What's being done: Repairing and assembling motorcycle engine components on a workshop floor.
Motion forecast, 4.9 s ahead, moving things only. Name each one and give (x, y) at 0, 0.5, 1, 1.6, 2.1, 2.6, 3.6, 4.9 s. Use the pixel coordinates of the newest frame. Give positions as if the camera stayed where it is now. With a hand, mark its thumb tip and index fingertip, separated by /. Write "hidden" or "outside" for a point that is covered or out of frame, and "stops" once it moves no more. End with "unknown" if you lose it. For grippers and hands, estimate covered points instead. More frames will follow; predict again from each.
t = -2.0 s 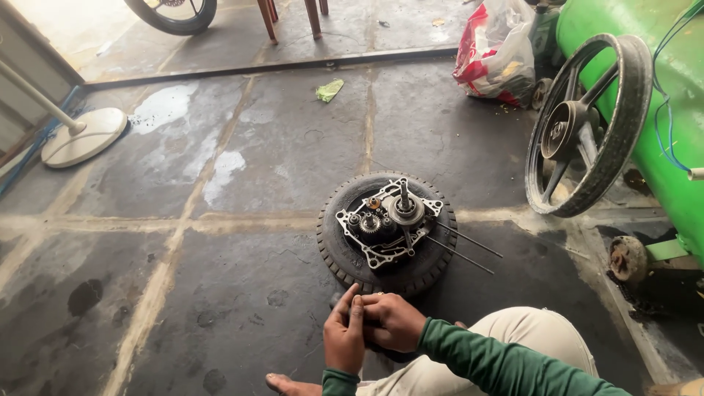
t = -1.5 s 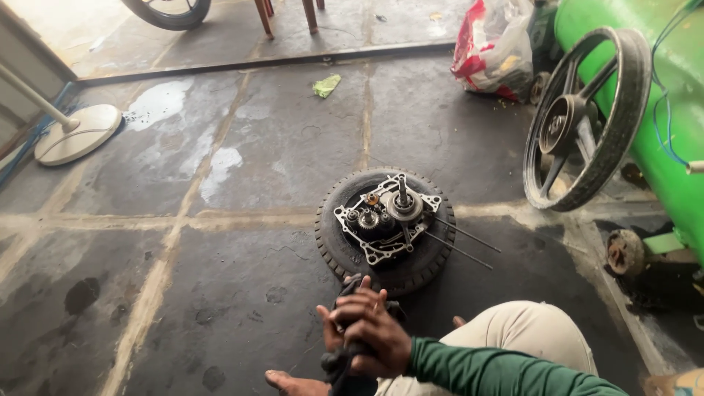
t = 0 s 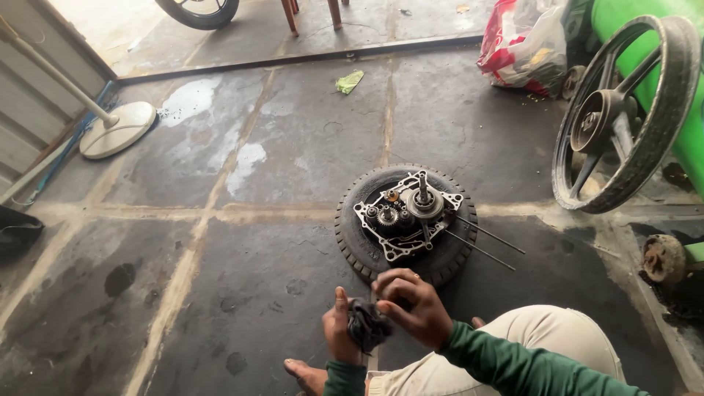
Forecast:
dark cleaning rag: (366, 324) (407, 289) (382, 290) (335, 310) (396, 299) (382, 316) (383, 331) (388, 309)
left hand: (339, 295)/(362, 307) (365, 321)/(401, 284) (394, 304)/(385, 296) (308, 295)/(326, 289) (352, 307)/(395, 283) (371, 299)/(382, 295) (378, 297)/(367, 288) (363, 295)/(368, 282)
right hand: (379, 309)/(387, 303) (396, 261)/(397, 254) (387, 274)/(370, 280) (360, 365)/(352, 356) (380, 294)/(386, 275) (380, 280)/(364, 305) (379, 349)/(375, 334) (377, 319)/(372, 305)

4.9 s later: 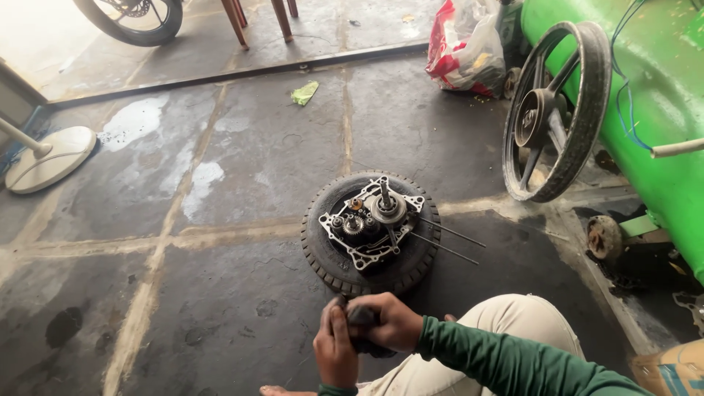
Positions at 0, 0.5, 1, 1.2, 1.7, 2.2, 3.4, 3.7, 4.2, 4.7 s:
dark cleaning rag: (361, 322) (361, 293) (372, 342) (373, 331) (335, 329) (315, 327) (304, 323) stops
engine crankcase half with gears and long studs: (371, 221) (371, 221) (371, 221) (371, 221) (371, 221) (371, 221) (365, 227) (357, 247) (351, 258) (345, 257)
small black tire: (371, 234) (371, 234) (371, 234) (371, 234) (371, 234) (371, 234) (361, 239) (353, 256) (349, 269) (345, 269)
left hand: (335, 311)/(340, 297) (395, 328)/(360, 293) (373, 346)/(351, 303) (365, 347)/(350, 307) (332, 304)/(320, 297) (289, 303)/(296, 301) (279, 301)/(282, 298) stops
right hand: (351, 334)/(344, 320) (368, 278)/(355, 272) (359, 327)/(344, 327) (369, 297)/(357, 306) (347, 310)/(324, 321) (411, 248)/(417, 215) (447, 267)/(455, 257) (447, 277)/(453, 265) (441, 267)/(444, 253) (431, 274)/(426, 241)

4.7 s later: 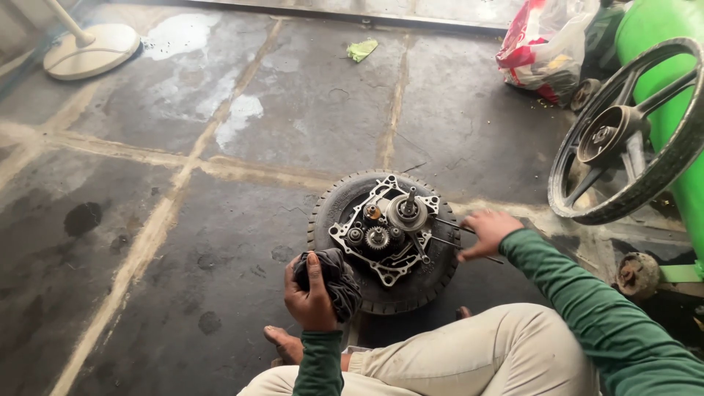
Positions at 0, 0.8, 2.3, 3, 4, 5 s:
dark cleaning rag: (332, 284) (345, 290) (349, 292) (347, 292) (350, 294) (352, 297)
left hand: (309, 257)/(311, 254) (325, 262)/(326, 260) (331, 265)/(331, 260) (331, 265)/(332, 260) (332, 266)/(332, 260) (335, 268)/(336, 264)
right hand: (461, 260)/(463, 226) (407, 200)/(401, 188) (399, 209)/(395, 191) (427, 226)/(426, 216) (450, 233)/(445, 223) (402, 202)/(408, 186)

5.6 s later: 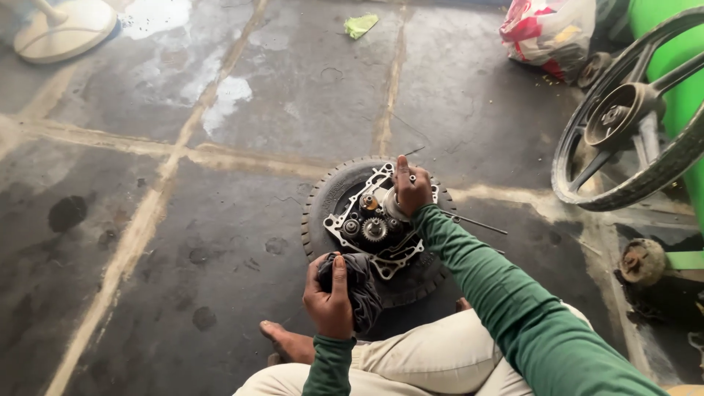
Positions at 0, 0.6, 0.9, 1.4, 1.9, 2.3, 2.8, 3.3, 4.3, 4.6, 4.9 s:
dark cleaning rag: (355, 289) (359, 296) (360, 293) (362, 292) (369, 296) (377, 299) (371, 319) (402, 249) (492, 287) stops
left hand: (337, 262)/(337, 258) (342, 266)/(342, 262) (344, 265)/(343, 261) (345, 264)/(346, 259) (354, 264)/(352, 263) (353, 269)/(369, 261) (343, 286)/(366, 280) (406, 326)/(404, 279) (378, 265)/(358, 232) stops
right hand: (401, 158)/(396, 188) (402, 156)/(395, 186) (400, 152)/(392, 177) (405, 162)/(397, 190) (395, 169)/(396, 189) (397, 272)/(394, 231) (361, 294)/(362, 287) (397, 236)/(398, 223) (393, 248)/(381, 224) (386, 251)/(381, 226) (387, 248)/(381, 230)

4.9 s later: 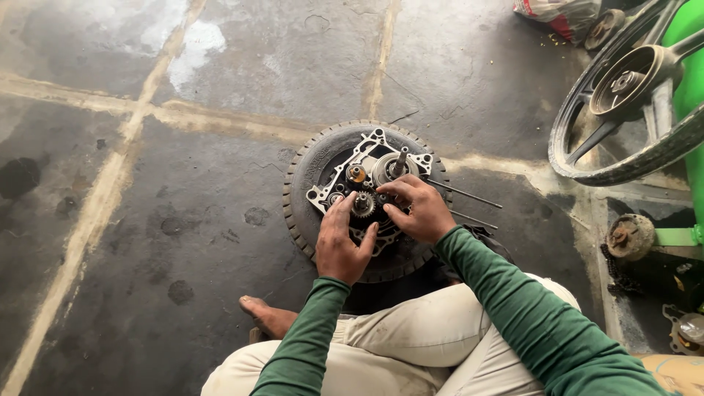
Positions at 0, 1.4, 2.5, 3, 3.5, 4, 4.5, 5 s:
yellow and red handled pliers: hidden hidden hidden outside outside outside (391, 253) (439, 203)
left hand: (374, 226)/(351, 193) (378, 204)/(373, 201) (369, 201)/(362, 190) outside outside outside (383, 240)/(375, 235) (376, 235)/(375, 231)
right hand: (386, 208)/(380, 190) (397, 197)/(385, 193) (392, 200)/(389, 194) unknown

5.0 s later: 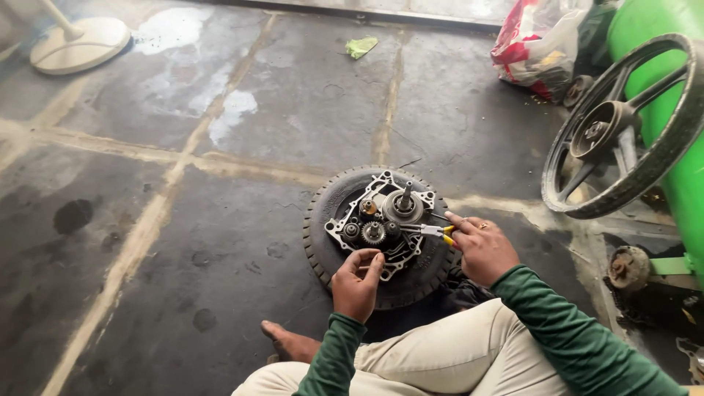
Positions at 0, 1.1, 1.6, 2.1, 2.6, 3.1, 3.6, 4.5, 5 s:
yellow and red handled pliers: (437, 231) (433, 231) (428, 229) (427, 230) (429, 226) (424, 229) stops
left hand: (379, 256)/(378, 254) (372, 252)/(370, 250) (373, 252)/(371, 250) (375, 252)/(371, 250) (374, 254)/(369, 251) (375, 254)/(370, 251) (381, 252)/(363, 235) (395, 244)/(384, 228) (396, 242)/(384, 226)
right hand: (462, 247)/(454, 238) (455, 245)/(453, 234) (451, 242)/(450, 231) (451, 244)/(446, 235) (456, 237)/(446, 227) (447, 239)/(441, 229) (446, 242)/(439, 232) (451, 232)/(433, 217) (450, 234)/(440, 226)

